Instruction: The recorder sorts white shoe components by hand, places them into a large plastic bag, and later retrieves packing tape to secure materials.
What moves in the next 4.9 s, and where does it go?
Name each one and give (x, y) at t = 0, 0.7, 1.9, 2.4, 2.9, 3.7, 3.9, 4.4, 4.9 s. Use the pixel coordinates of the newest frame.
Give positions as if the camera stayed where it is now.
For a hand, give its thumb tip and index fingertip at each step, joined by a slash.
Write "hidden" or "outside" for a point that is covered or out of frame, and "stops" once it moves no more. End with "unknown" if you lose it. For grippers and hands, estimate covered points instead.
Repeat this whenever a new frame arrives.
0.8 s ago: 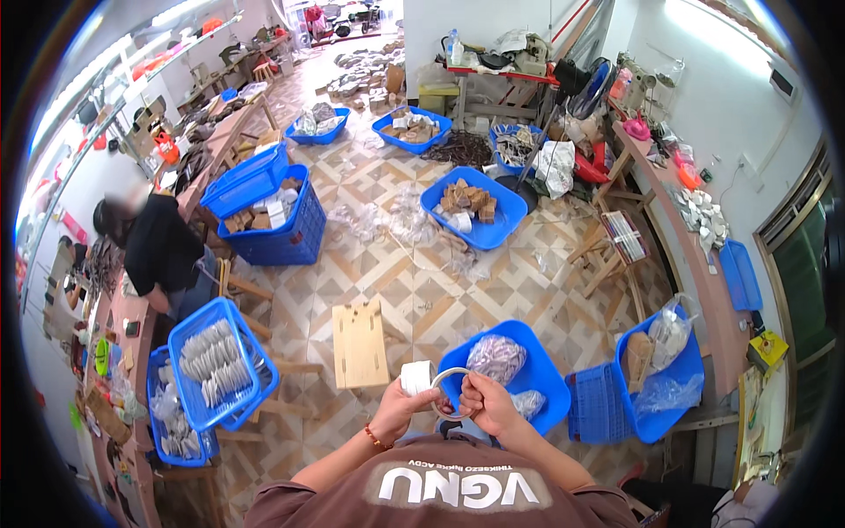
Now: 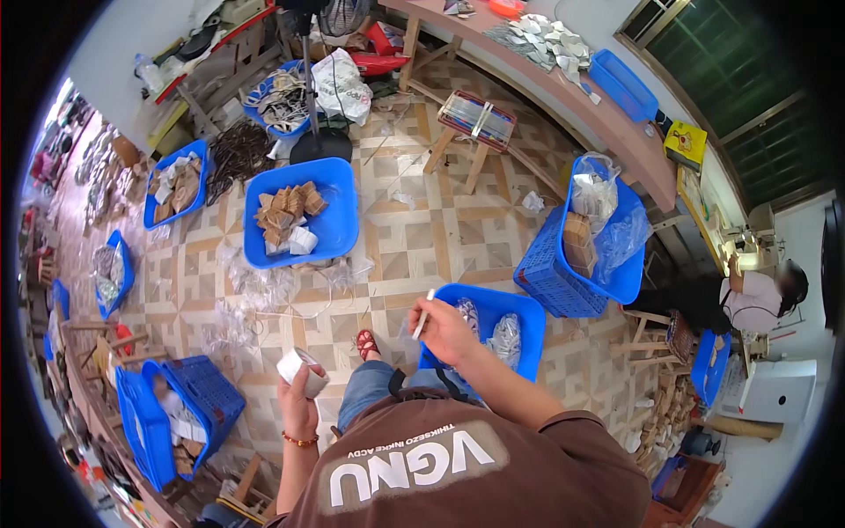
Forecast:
wide white tape roll: (302, 371) (435, 194) (609, 121) (616, 129) (616, 122) stops
narrow white tape roll: (424, 314) (465, 209) (620, 129) (617, 133) (563, 94) (563, 113) (560, 107) (557, 98) (566, 71)
left hand: (304, 367)/(302, 361) (437, 233)/(444, 210) (492, 124)/(489, 120) (474, 149)/(463, 150) (468, 137)/(459, 136) (425, 127)/(420, 131) (424, 119)/(419, 122) (445, 108)/(444, 109) (462, 70)/(460, 72)
right hand: (425, 299)/(417, 307) (446, 215)/(448, 203) (608, 125)/(614, 127) (610, 131)/(613, 133) (563, 101)/(563, 97) (558, 115)/(560, 112) (558, 109)/(559, 105) (554, 101)/(557, 99) (574, 78)/(567, 74)

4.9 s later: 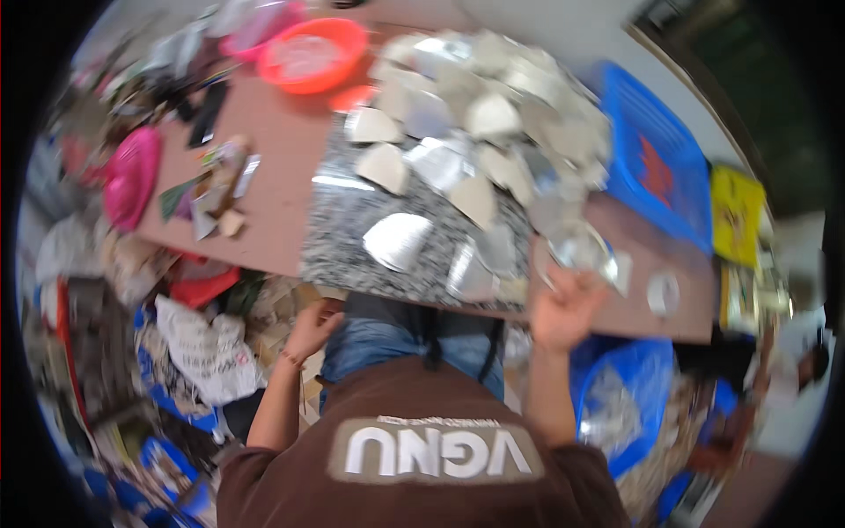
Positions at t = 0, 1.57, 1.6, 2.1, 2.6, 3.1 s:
narrow white tape roll: (577, 256) (490, 317) (489, 316) (474, 308) (466, 306) (461, 326)
left hand: (340, 318)/(339, 308) (460, 315)/(468, 325) (459, 317)/(467, 326) (447, 318)/(456, 320) (440, 315)/(451, 316) (421, 304)/(441, 291)
right hand: (600, 289)/(584, 279) (509, 312)/(493, 315) (504, 316)/(491, 318) (482, 309)/(480, 298) (478, 302)/(473, 296) (475, 349)/(455, 328)

